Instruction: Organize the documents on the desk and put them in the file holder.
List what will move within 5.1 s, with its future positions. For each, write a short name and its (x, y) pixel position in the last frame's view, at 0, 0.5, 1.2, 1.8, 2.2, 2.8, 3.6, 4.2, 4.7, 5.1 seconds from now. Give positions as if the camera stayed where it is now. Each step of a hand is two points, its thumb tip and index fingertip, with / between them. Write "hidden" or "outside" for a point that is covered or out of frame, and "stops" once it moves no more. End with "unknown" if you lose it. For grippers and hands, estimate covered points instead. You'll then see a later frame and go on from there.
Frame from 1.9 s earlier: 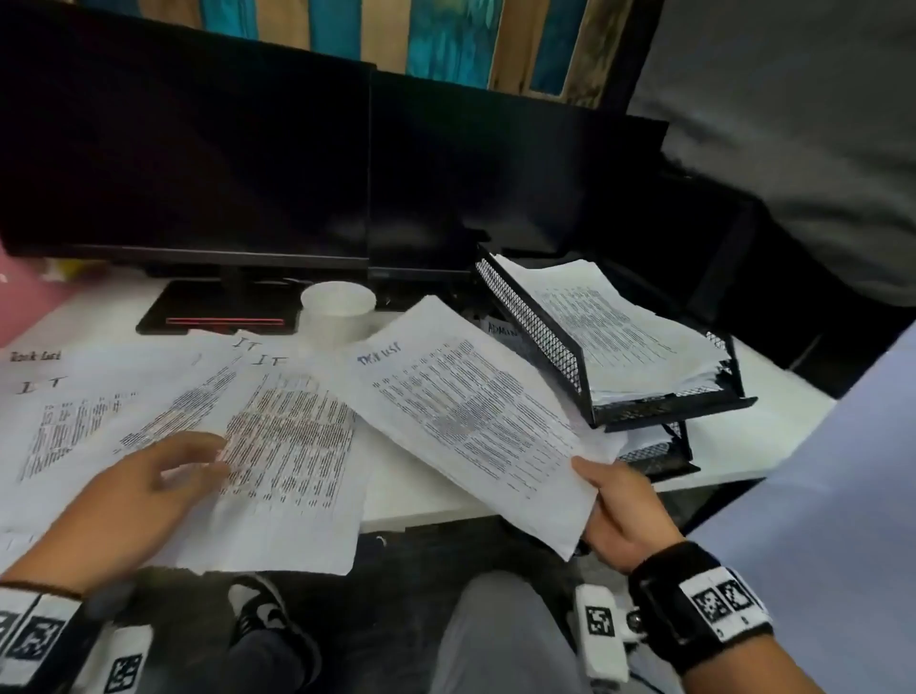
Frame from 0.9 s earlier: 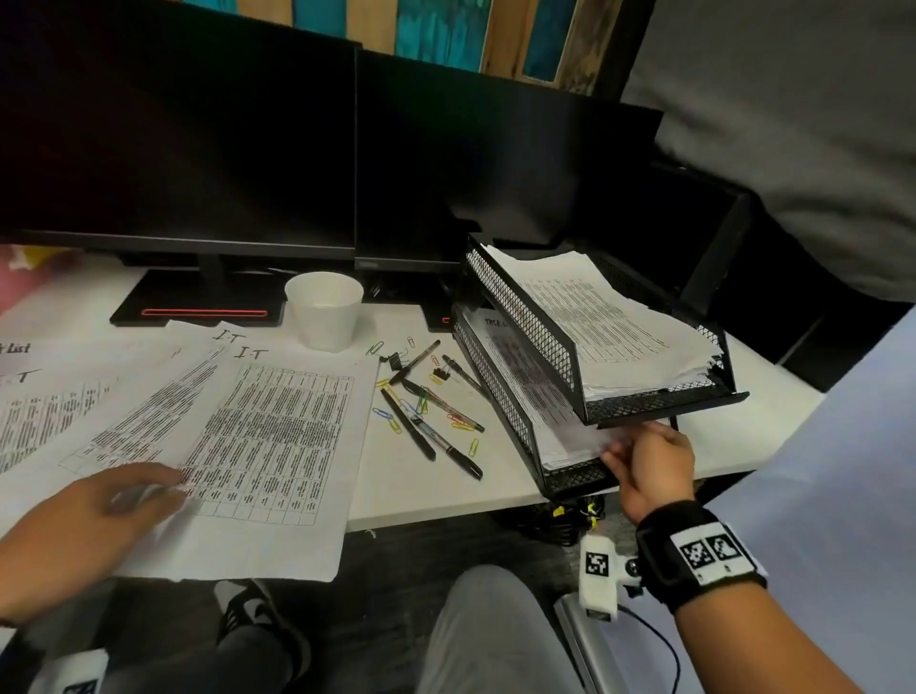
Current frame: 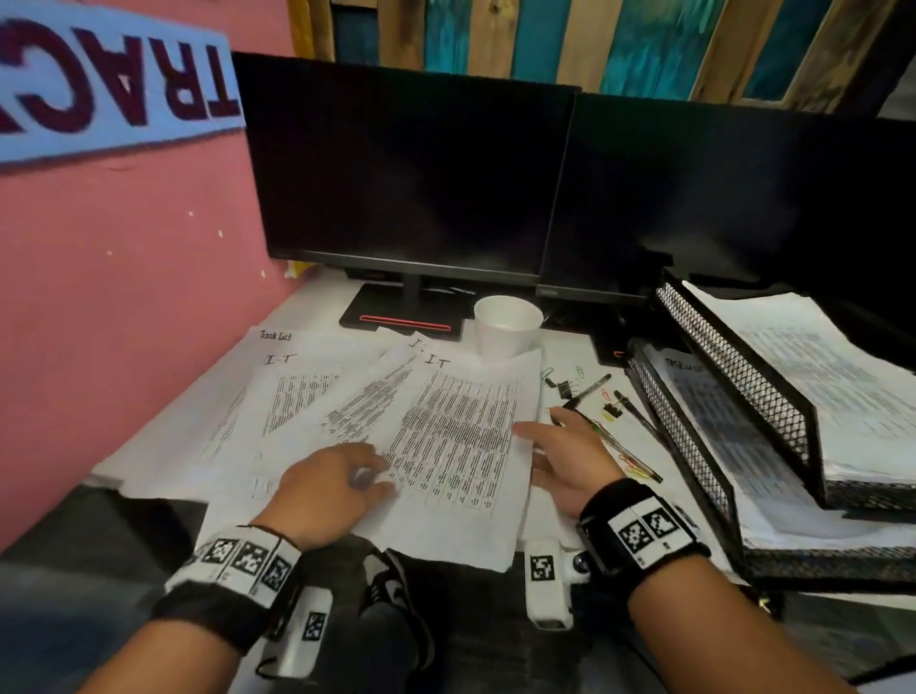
printed sheet marked IT: (451, 451) (458, 452) (465, 451) (468, 453) (511, 537) (402, 465) (401, 464) (416, 397) (419, 388) (420, 386)
printed sheet marked IT: (361, 401) (367, 412) (326, 384) (305, 333) (441, 451) (473, 462) (474, 466) hidden hidden hidden
printed sheet with small IT heading: hidden hidden hidden (375, 438) (375, 438) (334, 424) (312, 348) (457, 484) stops
printed sheet marked I.T: (286, 401) (286, 401) (286, 401) (286, 401) (286, 401) (286, 401) (286, 401) (286, 401) (328, 442) (318, 394)
left hand: (398, 482)/(391, 469) (331, 446)/(319, 416) (216, 395)/(229, 403) (159, 375)/(183, 369) (312, 434)/(329, 434) (290, 468)/(254, 428) (246, 410)/(254, 396) (361, 439)/(353, 442) (289, 485)/(259, 415) (238, 407)/(243, 409)
right hand: (513, 431)/(536, 413) (531, 464)/(514, 440) (533, 463)/(511, 440) (536, 460)/(514, 438) (547, 420)/(522, 420) (526, 458)/(518, 432) (531, 452)/(519, 430) (525, 459)/(517, 431) stops

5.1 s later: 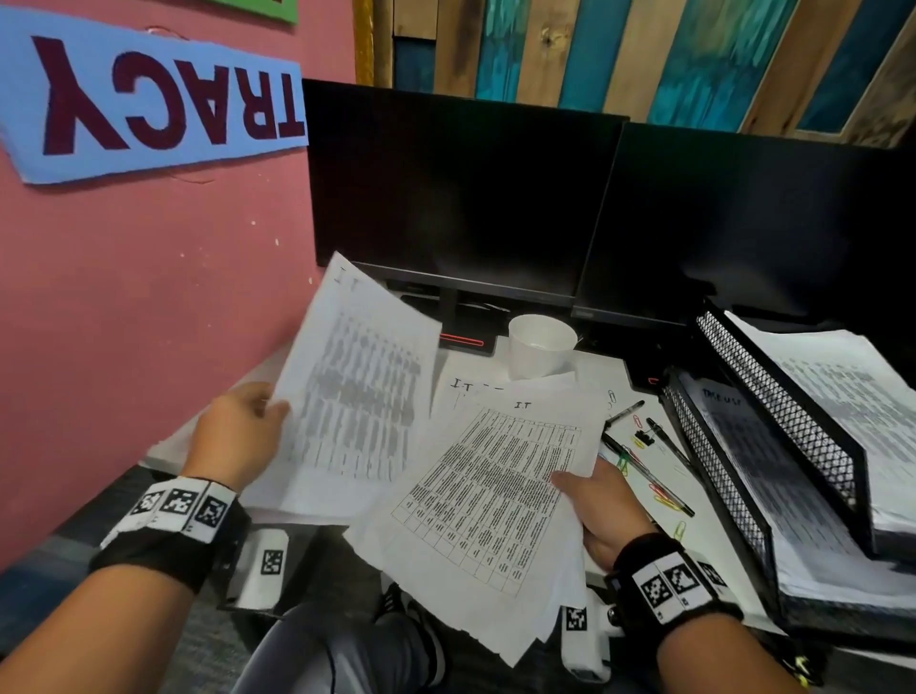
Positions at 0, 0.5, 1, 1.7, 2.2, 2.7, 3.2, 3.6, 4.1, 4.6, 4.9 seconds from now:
printed sheet with small IT heading: (484, 501) (525, 540) hidden hidden hidden hidden hidden hidden hidden hidden hidden
printed sheet marked I.T: (355, 398) (430, 434) (483, 499) (481, 498) (480, 505) hidden hidden hidden hidden hidden hidden
printed sheet marked Task List: (308, 508) (308, 508) (308, 508) (363, 434) (375, 361) (497, 495) (533, 271) (504, 373) (504, 360) (509, 399) (649, 462)
left hand: (282, 405)/(287, 406) (351, 433)/(358, 416) (361, 435)/(355, 422) (310, 458)/(319, 414) (290, 386)/(306, 350) (430, 481)/(417, 409) (403, 307)/(399, 274) (428, 369)/(423, 330) (445, 402)/(450, 399) (491, 445)/(490, 480) (446, 452)/(458, 453)
right hand: (553, 480)/(546, 454) (571, 445)/(552, 443) (550, 485)/(545, 454) (549, 485)/(547, 457) (565, 476)/(553, 456) (549, 487)/(539, 451) (593, 297)/(601, 264) (559, 401)/(571, 360) (555, 433)/(568, 401) (605, 473)/(598, 456) (766, 570)/(742, 541)

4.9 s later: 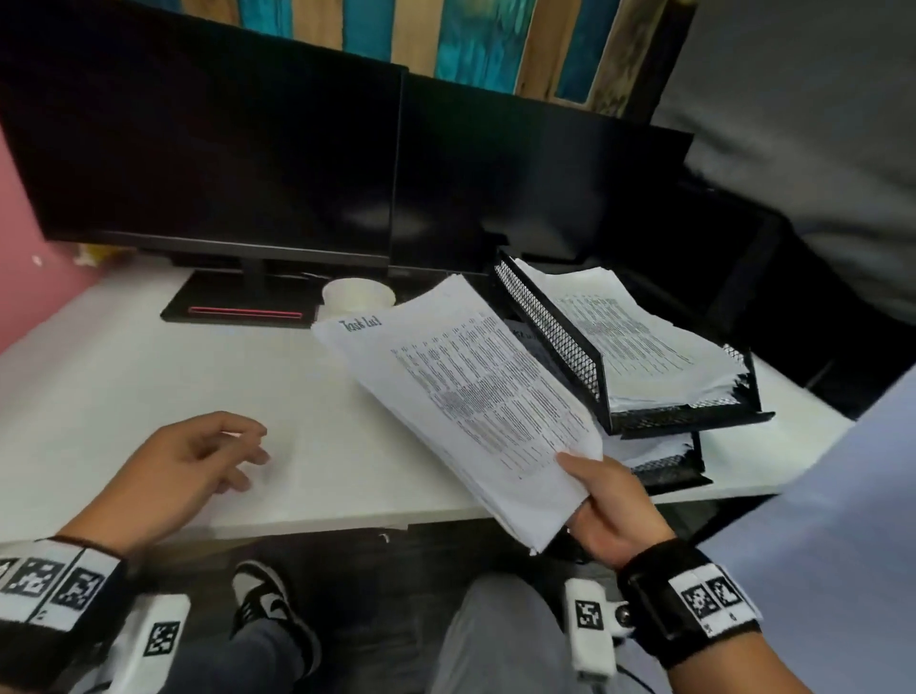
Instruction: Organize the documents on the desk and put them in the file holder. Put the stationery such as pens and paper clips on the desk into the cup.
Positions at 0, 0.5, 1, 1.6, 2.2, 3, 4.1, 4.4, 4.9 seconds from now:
printed sheet marked Task List: (465, 401) (604, 433) (582, 433) (505, 362) stops
white cup: (356, 298) (356, 298) (356, 298) (355, 314) (338, 347) (243, 432) (267, 434) (294, 437) (282, 437)
black pen: hidden (430, 423) (430, 423) (430, 423) (436, 432) (444, 444) (481, 452) (399, 305) (318, 444)
white and black pen: (461, 421) (461, 421) (461, 421) hidden hidden hidden hidden (372, 303) (242, 417)
left hand: (252, 436)/(268, 434) (202, 421)/(222, 415) (204, 432)/(220, 426) (212, 434)/(230, 427) (236, 451)/(235, 419) (274, 503)/(218, 406) (285, 505)/(234, 409) (310, 507)/(264, 409) (302, 508)/(258, 409)
right hand: (553, 465)/(537, 447) (670, 473)/(693, 480) (659, 456)/(679, 447) (373, 331)/(379, 310) (345, 346)/(357, 350) (434, 417)/(426, 404) (447, 428)/(456, 428) (374, 299)/(356, 295) (379, 337)/(368, 322)

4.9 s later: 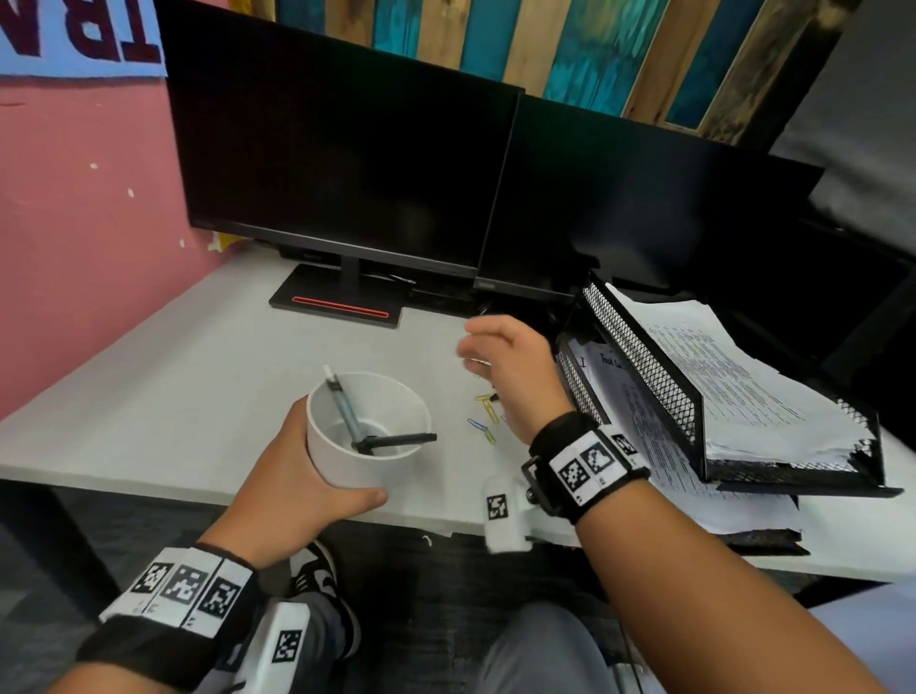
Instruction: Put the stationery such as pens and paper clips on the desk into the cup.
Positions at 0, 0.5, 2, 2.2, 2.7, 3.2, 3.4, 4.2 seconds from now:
white cup: (368, 429) (361, 428) (336, 427) (344, 426) (364, 431) (357, 437) (360, 438) (332, 436)
black pen: (396, 441) (395, 434) (370, 433) (377, 433) (401, 435) (392, 433) (389, 431) (376, 427)
white and black pen: (345, 406) (347, 400) (322, 399) (330, 398) (353, 397) (364, 391) (362, 406) (332, 396)
gray translucent pen: (518, 382) (518, 382) (512, 371) (517, 345) (383, 383) (349, 397) (350, 409) (319, 397)
dark gray pen: (525, 421) (525, 421) (505, 383) (522, 351) (405, 356) (391, 416) (386, 438) (367, 424)
left hand: (385, 501)/(355, 400) (383, 499)/(350, 400) (357, 493)/(326, 396) (364, 495)/(332, 397) (389, 497)/(363, 397) (385, 500)/(361, 400) (381, 503)/(351, 403) (351, 502)/(319, 408)
right hand: (472, 348)/(463, 332) (547, 429)/(538, 421) (519, 406)/(521, 398) (528, 379)/(520, 369) (391, 418)/(382, 397) (405, 414)/(371, 422) (400, 362)/(339, 360) (556, 403)/(553, 401)

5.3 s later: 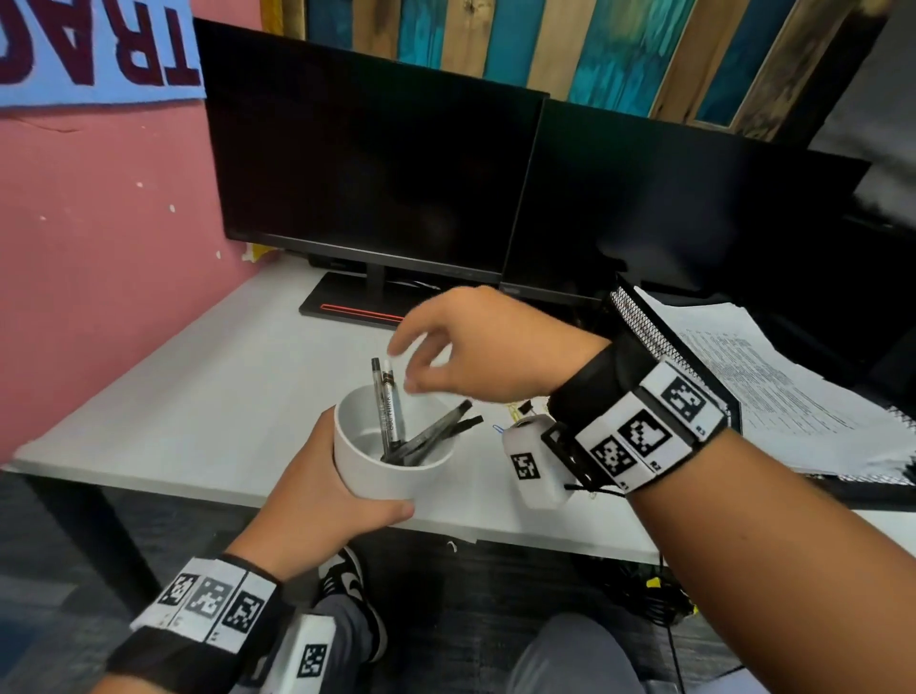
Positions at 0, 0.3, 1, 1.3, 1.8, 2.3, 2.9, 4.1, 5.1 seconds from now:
white cup: (394, 444) (380, 442) (379, 449) (377, 448) (376, 445) (379, 447) (419, 458) (387, 445) (394, 449)
black pen: (451, 432) (434, 424) (433, 433) (435, 429) (433, 425) (436, 426) hidden (444, 419) (450, 424)
white and black pen: (394, 405) (378, 402) (378, 410) (380, 408) (375, 407) (376, 408) (418, 428) (382, 408) (387, 412)
gray translucent pen: (381, 405) (367, 403) (366, 411) (366, 411) (363, 410) (364, 410) (406, 416) (371, 407) (376, 413)
dark gray pen: (428, 434) (411, 426) (411, 433) (412, 432) (409, 428) (411, 431) (436, 460) (420, 429) (425, 434)
colored paper clips: (542, 443) (542, 443) (542, 443) (546, 447) (547, 449) (545, 447) hidden (547, 440) (511, 376)
left hand: (412, 513)/(383, 407) (402, 512)/(370, 410) (397, 524)/(368, 420) (400, 523)/(368, 420) (398, 517)/(365, 414) (399, 518)/(367, 417) (443, 525)/(410, 415) (408, 517)/(377, 416) (411, 520)/(381, 424)
right hand: (408, 376)/(393, 359) (542, 370)/(540, 381) (582, 466)/(574, 453) (572, 484)/(559, 460) (574, 451)/(571, 458) (561, 481)/(565, 474) (438, 418)/(402, 412) (569, 432)/(561, 429) (530, 371)/(542, 381)

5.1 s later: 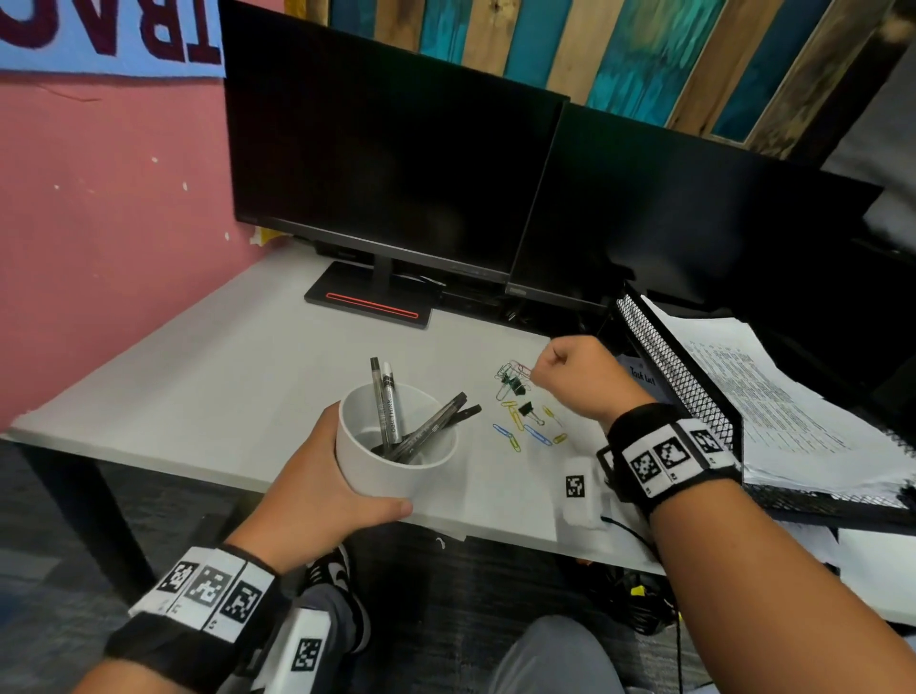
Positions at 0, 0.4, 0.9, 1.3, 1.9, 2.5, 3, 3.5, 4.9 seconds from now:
white cup: (396, 441) (411, 444) (400, 440) (390, 439) (384, 437) (406, 446) (402, 440) (387, 439) (364, 431)
black pen: (454, 419) (455, 418) (457, 417) (448, 416) (442, 414) (454, 416) (464, 417) (447, 415) (425, 406)
white and black pen: (392, 403) (408, 405) (396, 403) (386, 402) (380, 400) (404, 418) (400, 403) (383, 402) (358, 394)
gray translucent pen: (381, 403) (395, 404) (383, 401) (373, 400) (368, 400) (393, 412) (387, 403) (371, 400) (347, 393)
dark gray pen: (428, 428) (431, 444) (430, 426) (421, 424) (416, 423) (427, 445) (434, 426) (417, 424) (395, 416)
colored paper clips: (515, 376) (411, 426) hidden hidden hidden hidden hidden hidden hidden
left hand: (410, 512)/(385, 415) (426, 514)/(399, 408) (412, 511)/(388, 410) (402, 511)/(377, 410) (397, 509)/(373, 410) (419, 514)/(398, 409) (415, 512)/(392, 412) (399, 510)/(374, 409) (379, 504)/(351, 401)
right hand: (535, 372)/(547, 383) (436, 401)/(434, 397) (518, 355)/(511, 355) (523, 433)/(521, 421) (542, 381)/(533, 385) (419, 398)/(389, 391) (545, 426)/(533, 415) (532, 441)/(534, 427) (515, 415)/(531, 418)

